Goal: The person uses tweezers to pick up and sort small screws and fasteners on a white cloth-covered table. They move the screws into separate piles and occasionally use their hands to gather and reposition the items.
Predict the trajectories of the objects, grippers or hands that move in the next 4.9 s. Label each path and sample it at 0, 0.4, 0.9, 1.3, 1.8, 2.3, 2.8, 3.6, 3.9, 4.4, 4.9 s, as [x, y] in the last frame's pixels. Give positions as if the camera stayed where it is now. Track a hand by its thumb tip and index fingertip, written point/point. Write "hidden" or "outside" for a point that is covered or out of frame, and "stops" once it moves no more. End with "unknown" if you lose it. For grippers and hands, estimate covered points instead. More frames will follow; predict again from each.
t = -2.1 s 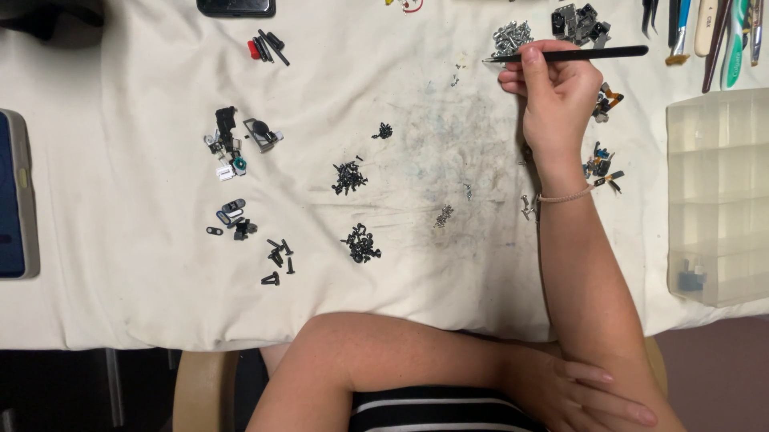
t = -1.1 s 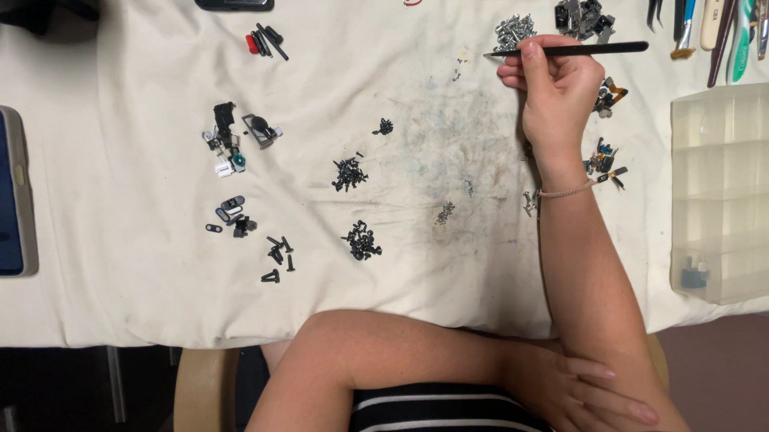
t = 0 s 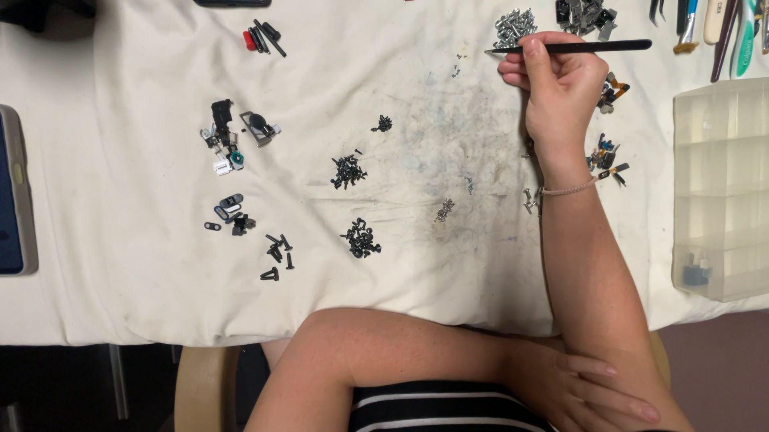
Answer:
black tweezers: [570, 48] [570, 54] [492, 145] [570, 46] [566, 35] [544, 54] [541, 54] [520, 108] [495, 140] [544, 76] [545, 47]
right hand: [532, 36]/[521, 46] [523, 51]/[513, 59] [466, 176]/[467, 187] [525, 38]/[518, 48] [525, 21]/[519, 30] [501, 49]/[497, 51] [500, 48]/[495, 52] [479, 138]/[474, 139] [470, 172]/[464, 178] [494, 89]/[489, 84] [502, 39]/[500, 44]

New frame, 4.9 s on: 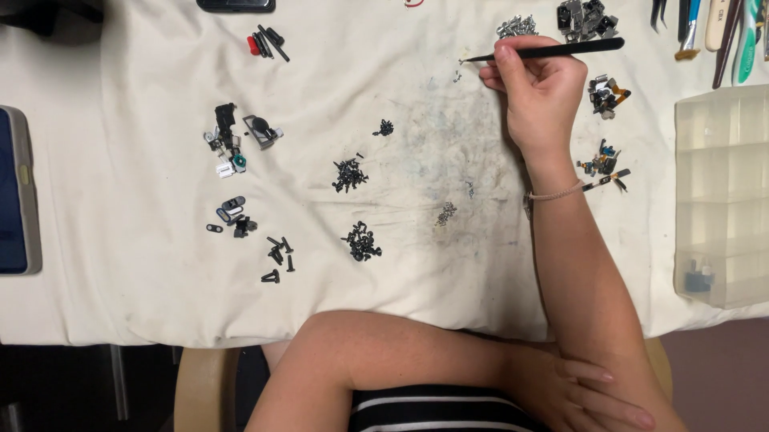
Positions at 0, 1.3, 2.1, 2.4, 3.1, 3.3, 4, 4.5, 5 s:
black tweezers: [544, 52] [541, 53] [484, 143] [511, 119] [533, 70] [531, 71] [529, 120] [499, 152] [552, 75]
right hand: [502, 44]/[499, 48] [500, 47]/[496, 55] [457, 180]/[457, 184] [471, 154]/[468, 153] [493, 60]/[495, 54] [492, 60]/[493, 57] [486, 143]/[483, 140] [473, 188]/[461, 177] [508, 68]/[509, 65]

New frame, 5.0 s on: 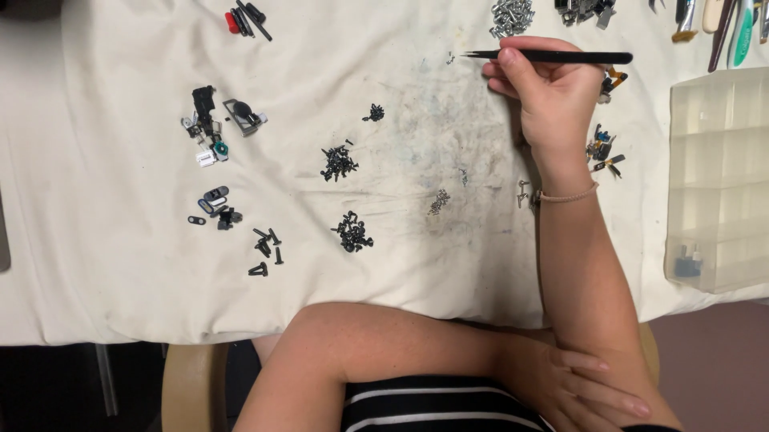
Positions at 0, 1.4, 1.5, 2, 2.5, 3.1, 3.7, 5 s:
black tweezers: [548, 56] [535, 59] [532, 59] [548, 73] [492, 134] [547, 58] [530, 53] [491, 134]
right hand: [503, 49]/[503, 46] [490, 48]/[490, 48] [488, 50]/[487, 50] [497, 83]/[495, 83] [465, 171]/[456, 167] [498, 55]/[498, 51] [487, 43]/[483, 46] [465, 172]/[457, 168]

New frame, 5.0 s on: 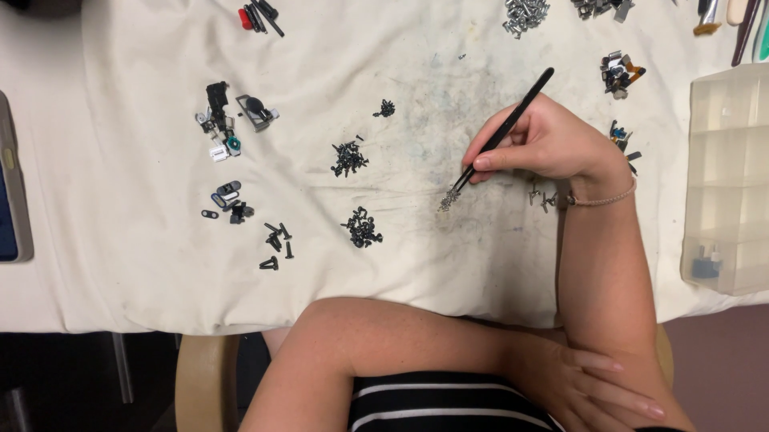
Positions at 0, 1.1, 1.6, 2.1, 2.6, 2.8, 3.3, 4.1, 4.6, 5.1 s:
black tweezers: [502, 131] [545, 49] [549, 48] [554, 47] [549, 47] [551, 47] [548, 47] [551, 45] [491, 129] [556, 45]
right hand: [476, 169]/[468, 165] [501, 48]/[501, 48] [502, 46]/[503, 45] [509, 43]/[510, 44] [504, 43]/[503, 46] [506, 43]/[507, 43] [503, 43]/[503, 44] [507, 39]/[506, 43] [467, 164]/[462, 165] [509, 44]/[508, 43]

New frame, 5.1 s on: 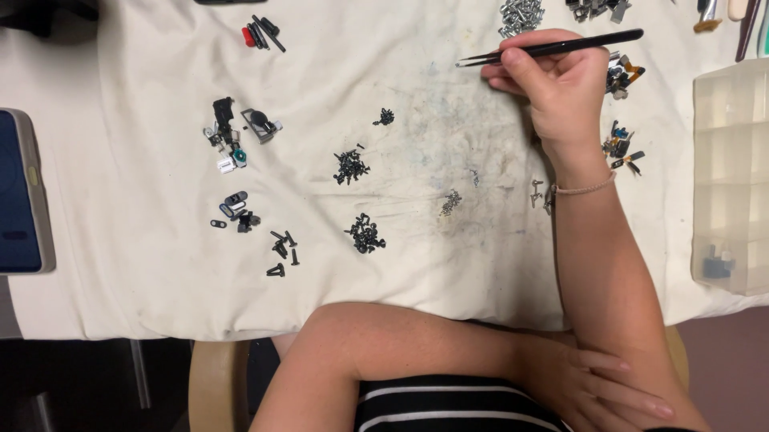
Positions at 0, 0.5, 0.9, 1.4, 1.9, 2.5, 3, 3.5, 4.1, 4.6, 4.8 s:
black tweezers: [550, 48] [546, 50] [545, 53] [550, 53] [535, 101] [561, 62] [552, 51] [544, 49] [560, 52] [541, 52] [543, 49]
left hand: outside outside outside outside outside outside outside outside [601, 411]/[632, 414] [600, 412]/[642, 419] [597, 417]/[638, 418]
right hand: [504, 49]/[503, 48] [498, 47]/[501, 48] [498, 52]/[502, 53] [501, 55]/[503, 57] [501, 137]/[499, 134] [506, 83]/[509, 81] [506, 42]/[504, 52] [498, 42]/[497, 38] [515, 48]/[510, 47] [496, 47]/[502, 33] [497, 45]/[501, 33]

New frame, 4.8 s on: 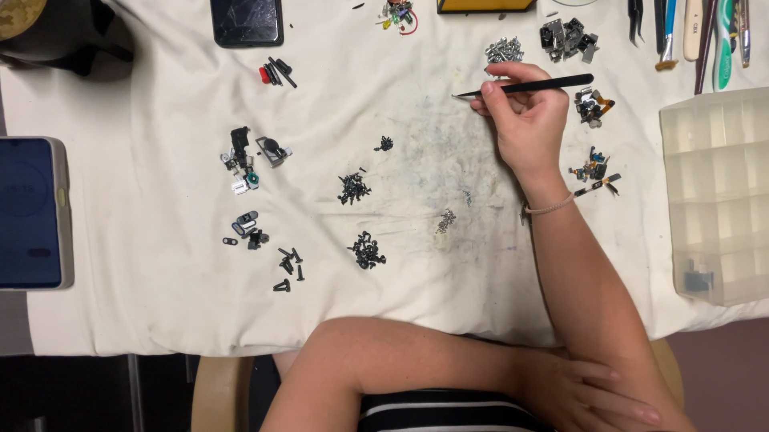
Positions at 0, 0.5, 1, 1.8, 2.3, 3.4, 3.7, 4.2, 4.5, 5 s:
black tweezers: [525, 86] [524, 88] [524, 90] [511, 136] [545, 100] [532, 16] stops
tiny metal screw: [453, 95] [453, 95] [455, 97] [467, 193] hidden hidden hidden hidden hidden hidden
left hand: outside outside outside outside outside [612, 409]/[619, 420] [611, 404]/[628, 420] [616, 410]/[629, 423] [614, 409]/[631, 424] [599, 421]/[620, 421]
right hand: [485, 83]/[488, 73] [488, 82]/[490, 73] [486, 83]/[491, 71] [483, 161]/[478, 154] [502, 119]/[505, 117] [500, 6]/[501, 14] stops

